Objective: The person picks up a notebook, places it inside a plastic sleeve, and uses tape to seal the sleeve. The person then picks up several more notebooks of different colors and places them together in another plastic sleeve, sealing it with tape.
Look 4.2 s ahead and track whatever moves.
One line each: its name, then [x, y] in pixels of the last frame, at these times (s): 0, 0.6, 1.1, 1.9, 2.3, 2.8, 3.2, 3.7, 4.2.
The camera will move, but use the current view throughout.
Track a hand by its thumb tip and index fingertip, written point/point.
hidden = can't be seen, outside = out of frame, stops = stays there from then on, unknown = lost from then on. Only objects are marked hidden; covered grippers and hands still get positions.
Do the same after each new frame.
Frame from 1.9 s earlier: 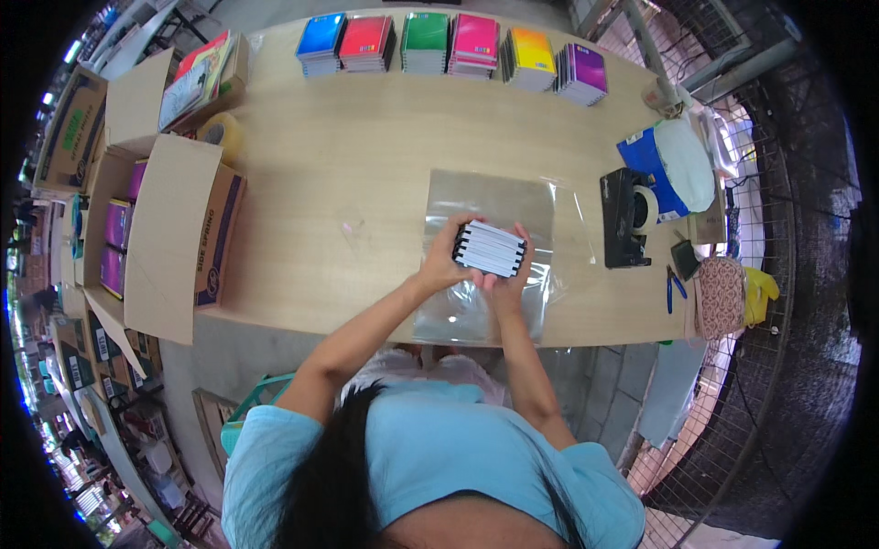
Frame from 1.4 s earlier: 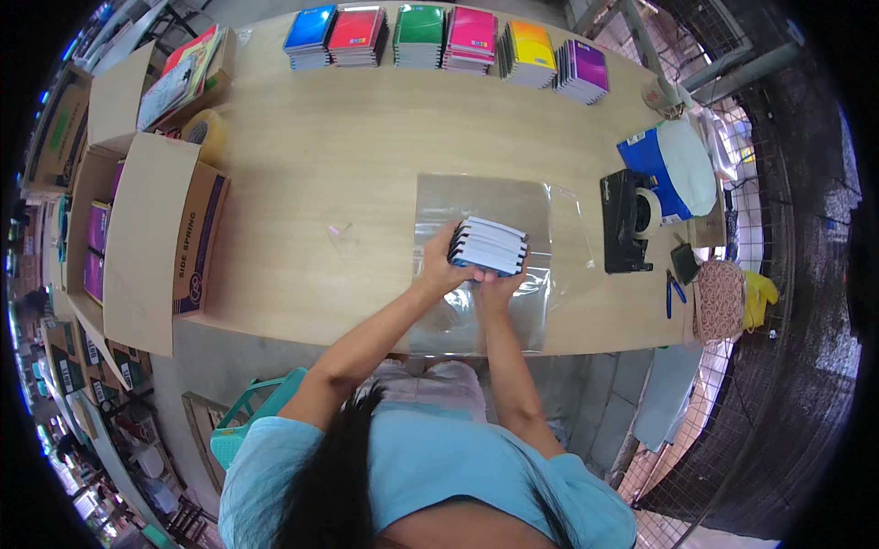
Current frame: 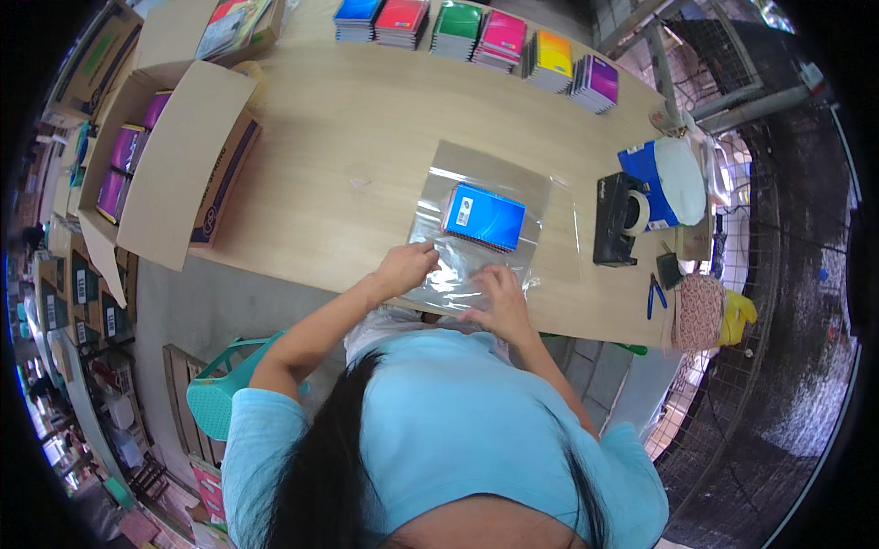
left hand: [435, 268]/[432, 264] [446, 251]/[448, 244] [479, 264]/[497, 240] [482, 287]/[498, 248] [478, 292]/[497, 251] [477, 292]/[497, 252] [483, 287]/[498, 244] [488, 277]/[502, 244] [484, 252]/[481, 225]
right hand: [472, 300]/[481, 282] [486, 280]/[498, 259] [543, 206]/[547, 215] [480, 173]/[490, 202] [506, 181]/[506, 178] [510, 178]/[509, 175] [503, 179]/[507, 171] [490, 217]/[484, 212] [487, 225]/[485, 225]

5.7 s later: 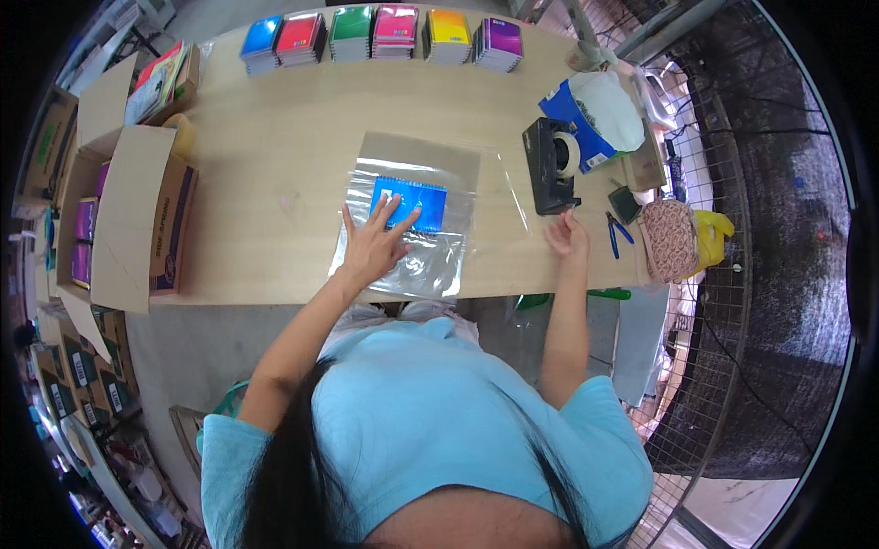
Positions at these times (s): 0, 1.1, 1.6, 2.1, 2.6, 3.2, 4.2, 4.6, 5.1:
clear plastic sheet: [407, 224] [407, 218] [414, 212] [409, 216] [413, 215] [414, 209] stops
left hand: [406, 248]/[420, 211] [421, 248]/[403, 221] [413, 255]/[374, 210] [379, 247]/[369, 210] [376, 246]/[421, 217] [423, 216]/[416, 170] [425, 212]/[410, 201] [421, 210]/[412, 184] [416, 215]/[415, 207]
right hand: [566, 208]/[562, 214] [414, 217]/[422, 170] [425, 232]/[446, 185] [453, 204]/[443, 202] [441, 210]/[440, 200] [414, 209]/[439, 135] [417, 201]/[434, 140] [433, 205]/[429, 198] [573, 183]/[573, 187]

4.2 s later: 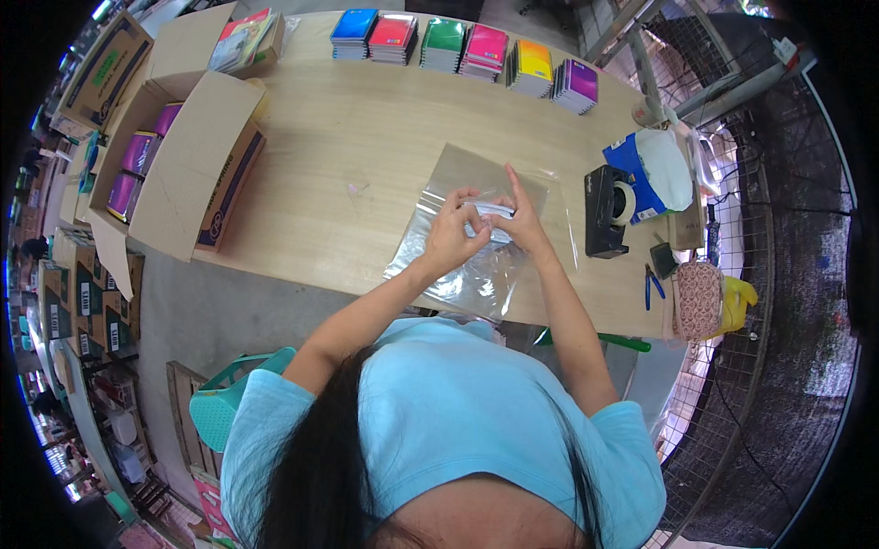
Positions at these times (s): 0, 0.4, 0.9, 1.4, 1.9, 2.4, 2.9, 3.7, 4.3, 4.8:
bundle of spiral notebooks: [488, 222] [484, 222] [486, 225] [488, 226] [485, 223] [488, 226] [469, 228] stops
clear plastic sheet: [488, 225] [484, 225] [485, 227] [488, 227] [485, 226] [488, 226] [472, 228] stops
left hand: [491, 232]/[479, 219] [486, 229]/[482, 204] [481, 233]/[481, 226] [484, 234]/[483, 231] [478, 236]/[477, 194] [469, 254]/[468, 191] [438, 240]/[468, 199] [458, 250]/[452, 229] [457, 256]/[466, 237] [435, 266]/[481, 246]
right hand: [484, 221]/[509, 166] [499, 227]/[498, 220] [622, 232]/[621, 236] [576, 260]/[573, 262] [488, 241]/[486, 259] [473, 255]/[498, 219] [513, 255]/[526, 210] [506, 247]/[494, 219] [514, 245]/[495, 228] [498, 233]/[501, 228]

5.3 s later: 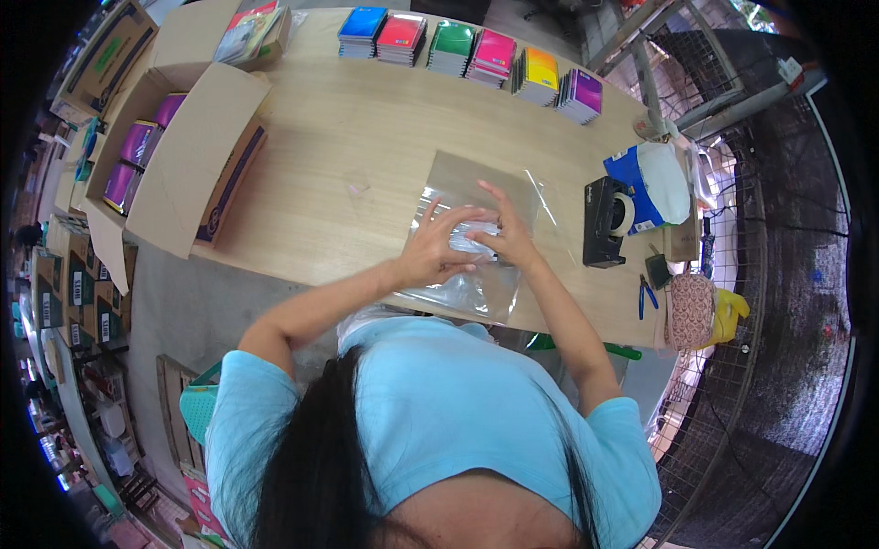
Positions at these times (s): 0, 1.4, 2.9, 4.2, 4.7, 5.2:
bundle of spiral notebooks: [471, 239] [471, 219] [477, 230] [473, 234] [472, 228] [311, 70]
clear plastic sheet: [471, 239] [471, 219] [477, 230] [473, 234] [472, 228] [311, 70]
left hand: [462, 277]/[487, 257] [471, 220]/[461, 188] [472, 232]/[471, 231] [474, 235]/[460, 203] [478, 252]/[469, 199] [310, 232]/[262, 186]
right hand: [469, 237]/[479, 188] [476, 222]/[479, 188] [533, 249]/[527, 255] [476, 244]/[475, 264] [479, 260]/[480, 261] [311, 81]/[349, 21]

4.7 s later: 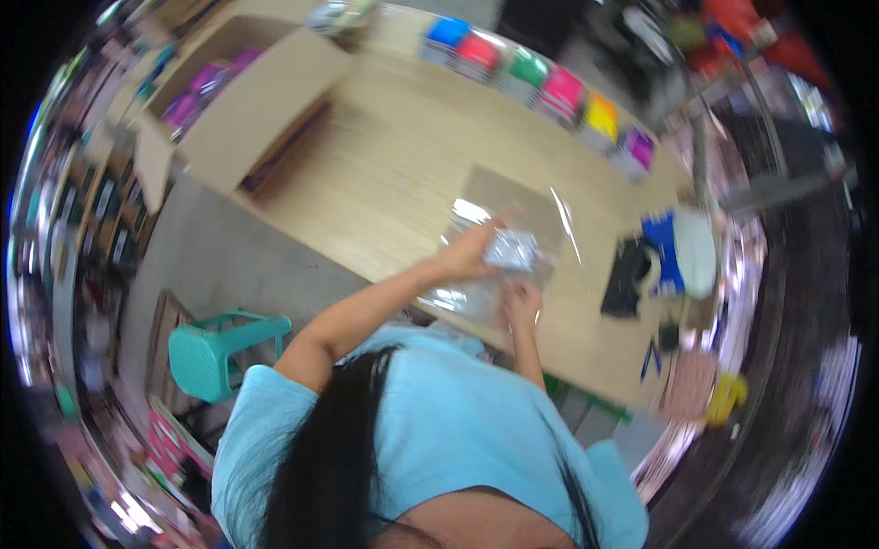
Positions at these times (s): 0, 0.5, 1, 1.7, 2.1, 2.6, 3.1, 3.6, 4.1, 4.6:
bundle of spiral notebooks: [510, 250] [408, 59] [253, 46] hidden hidden hidden hidden hidden hidden hidden
clear plastic sheet: [510, 250] [408, 59] [253, 46] hidden hidden hidden hidden hidden hidden hidden
clear plastic sheet: hidden hidden hidden hidden [525, 392] [525, 392] [530, 393] [536, 432] [573, 481] [527, 384]
left hand: [509, 274]/[513, 222] [363, 204]/[333, 147] [259, 229]/[261, 202] [286, 255]/[302, 227] [408, 400]/[439, 404] [497, 404]/[513, 401] [512, 400]/[520, 401] [536, 428]/[542, 430] [569, 483]/[571, 473] [547, 293]/[546, 273]
right hand: [505, 284]/[506, 286] [407, 67]/[453, 26] [278, 57]/[248, 35] [181, 88]/[178, 62] [438, 446]/[465, 443] [422, 449]/[429, 464] [406, 455]/[408, 465] [409, 454]/[410, 462] [540, 493]/[551, 489] [578, 390]/[582, 386]

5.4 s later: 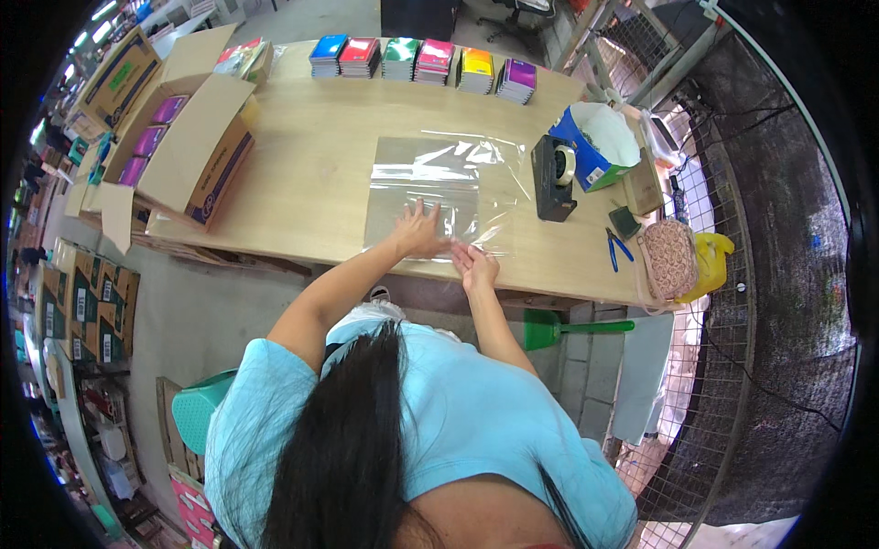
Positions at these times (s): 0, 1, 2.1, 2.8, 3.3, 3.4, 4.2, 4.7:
clear plastic sheet: [474, 192] [434, 190] stops
blue spiral notebook: [328, 47] [328, 47] [380, 76] [435, 112] [434, 101] [432, 116] [381, 118] [383, 128]
pink spiral notebook: [435, 55] [435, 55] [439, 59] [408, 102] [413, 95] [410, 99] [373, 114] [376, 125]
yellow spiral notebook: [477, 63] [477, 63] [477, 63] [471, 55] [475, 79] [449, 97] [360, 125] [362, 136]
left hand: [453, 242]/[435, 203] [352, 116]/[339, 96] [371, 66]/[372, 66] [406, 98]/[419, 101] [411, 90]/[417, 92] [408, 91]/[418, 95] [353, 117]/[359, 115] [355, 129]/[362, 127]
right hand: [471, 247]/[472, 243] [415, 137]/[416, 129] [443, 64]/[458, 62] [443, 60]/[447, 57] [478, 75]/[482, 69] [456, 80]/[454, 71] [368, 59]/[361, 53] [355, 68]/[352, 57]

